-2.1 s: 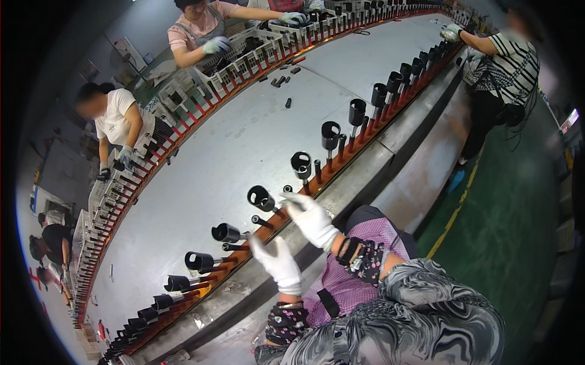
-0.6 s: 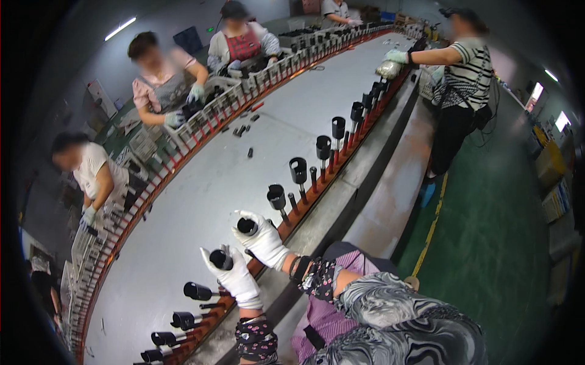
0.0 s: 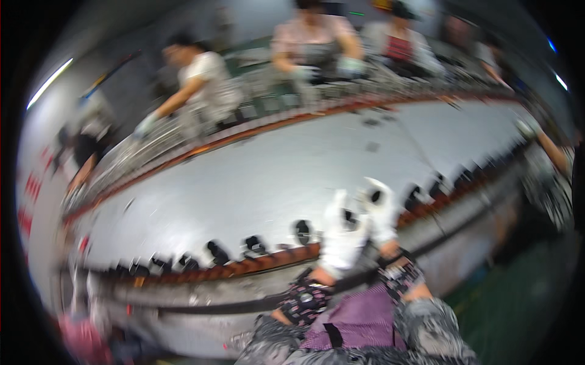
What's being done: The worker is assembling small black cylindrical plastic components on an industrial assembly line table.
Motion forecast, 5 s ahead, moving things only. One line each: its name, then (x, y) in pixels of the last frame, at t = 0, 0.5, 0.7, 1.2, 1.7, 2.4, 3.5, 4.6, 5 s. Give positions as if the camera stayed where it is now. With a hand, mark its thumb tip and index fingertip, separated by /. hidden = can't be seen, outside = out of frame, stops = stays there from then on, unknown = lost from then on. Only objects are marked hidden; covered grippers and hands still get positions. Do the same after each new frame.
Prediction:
left hand: (362, 218)/(339, 193) (333, 225)/(309, 212) (368, 223)/(352, 199) (335, 213)/(306, 201) (382, 192)/(361, 162) (369, 232)/(349, 205) (357, 204)/(337, 176) (338, 205)/(317, 184) (309, 234)/(285, 224)
right hand: (358, 194)/(368, 180) (384, 199)/(386, 190) (389, 167)/(399, 154) (340, 198)/(350, 182) (383, 158)/(392, 149) (389, 186)/(417, 172) (369, 173)/(379, 161) (347, 187)/(356, 173) (332, 223)/(335, 213)

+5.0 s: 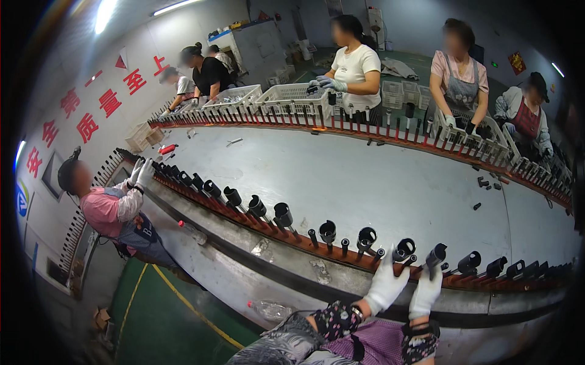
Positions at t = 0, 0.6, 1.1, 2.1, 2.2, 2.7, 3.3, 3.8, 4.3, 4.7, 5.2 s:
left hand: (407, 266)/(392, 245) (438, 250)/(430, 221) (394, 297)/(392, 276) (424, 291)/(426, 264) (434, 265)/(429, 232) (403, 276)/(395, 261) (449, 253)/(445, 232) (451, 292)/(451, 265) (442, 249)/(430, 226) (445, 293)/(445, 268) (437, 255)/(431, 238)
right hand: (426, 267)/(432, 260) (457, 243)/(473, 234) (439, 281)/(447, 272) (467, 266)/(484, 263) (453, 243)/(468, 237) (423, 274)/(430, 267) (461, 244)/(473, 235) (486, 269)/(497, 262) (452, 247)/(466, 236) (482, 274)/(492, 268) (447, 250)/(458, 241)

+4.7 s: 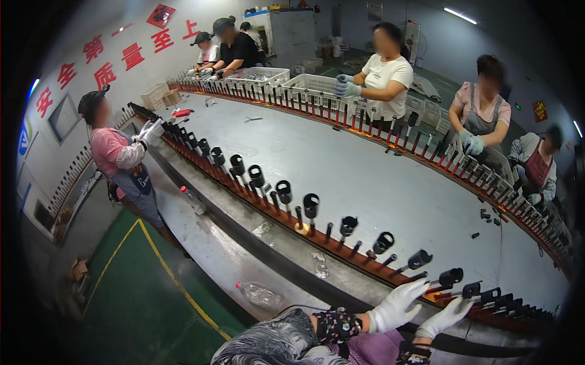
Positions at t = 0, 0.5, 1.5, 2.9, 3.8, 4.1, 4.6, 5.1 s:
left hand: (419, 303)/(425, 278) (421, 263)/(419, 245) (414, 278)/(407, 257) (455, 270)/(451, 244) (458, 262)/(459, 252) (454, 284)/(448, 260) (504, 288)/(502, 267) (472, 305)/(467, 288)
right hand: (459, 297)/(470, 294) (431, 262)/(444, 257) (428, 287)/(437, 281) (457, 261)/(469, 255) (478, 262)/(489, 254) (468, 298)/(482, 287) (505, 280)/(512, 277) (490, 312)/(497, 304)

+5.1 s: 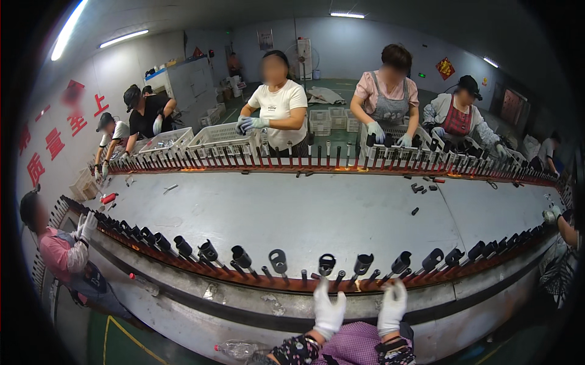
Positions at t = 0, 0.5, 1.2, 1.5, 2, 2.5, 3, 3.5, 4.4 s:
left hand: (342, 292)/(325, 278) (376, 263)/(367, 248) (394, 267)/(379, 241) (362, 262)/(341, 244) (384, 289)/(368, 262) (349, 272)/(334, 258) (393, 262)/(382, 241) (348, 300)/(333, 283) (347, 306)/(335, 288)
right hand: (388, 289)/(396, 279) (388, 253)/(403, 243) (408, 250)/(419, 239) (379, 254)/(393, 243) (414, 268)/(429, 255) (364, 277)/(373, 266) (402, 248)/(412, 241) (390, 290)/(398, 279) (383, 293)/(386, 286)

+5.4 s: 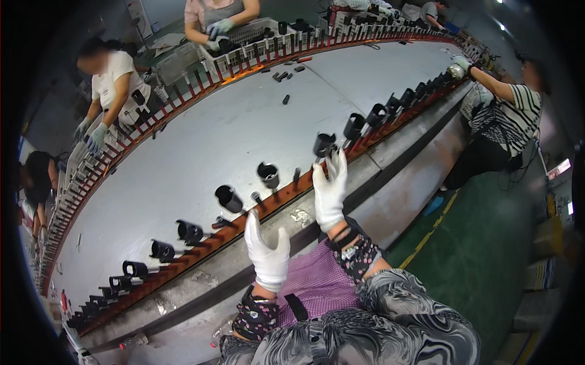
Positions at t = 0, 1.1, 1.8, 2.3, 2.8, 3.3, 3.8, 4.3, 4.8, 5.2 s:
black cylindrical plastic cap: hidden hidden hidden hidden hidden hidden hidden hidden (378, 94) (365, 100)
left hand: (281, 231)/(249, 213) (290, 163)/(262, 144) (292, 220)/(267, 205) (258, 166)/(234, 157) (345, 140)/(315, 119) (325, 149)/(302, 143) (353, 115)/(331, 99) (328, 167)/(306, 158) (336, 117)/(318, 98) (352, 141)/(329, 132)
right hand: (316, 165)/(337, 150) (292, 139)/(299, 122) (325, 172)/(335, 158) (267, 161)/(281, 135) (341, 110)/(350, 99) (344, 148)/(341, 142) (348, 106)/(353, 99) (343, 153)/(341, 143) (333, 100)/(339, 87) (347, 116)/(347, 95)

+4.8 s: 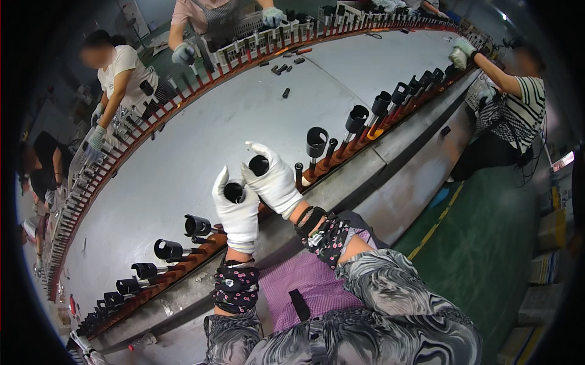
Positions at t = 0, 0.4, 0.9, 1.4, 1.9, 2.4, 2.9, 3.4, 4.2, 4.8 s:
black cylindrical plastic cap: (445, 131) (445, 131) (445, 131) (445, 131) (445, 131) (445, 131) (464, 137) (455, 118) (444, 56) (421, 64)
black cylindrical plastic cap: hidden (322, 135) (354, 103) (370, 102) (370, 102) hidden hidden hidden hidden hidden
black cylindrical plastic cap: (316, 141) (280, 165) (326, 126) (336, 118) (336, 118) hidden hidden hidden hidden hidden
left hand: (250, 186)/(221, 168) (280, 207)/(249, 200) (322, 131)/(288, 115) (375, 161)/(354, 142) (387, 103)/(359, 92) (414, 66)/(399, 52) (394, 55)/(381, 46) (443, 69)/(434, 53) (445, 52)/(436, 43) (429, 56)/(424, 48)
right hand: (242, 167)/(253, 143) (268, 179)/(274, 146) (329, 108)/(339, 92) (392, 101)/(404, 93) (390, 102)/(393, 87) (467, 141)/(475, 133) (466, 131)/(465, 129) (460, 98)/(453, 99) (455, 59)/(456, 51) (434, 55)/(432, 47)

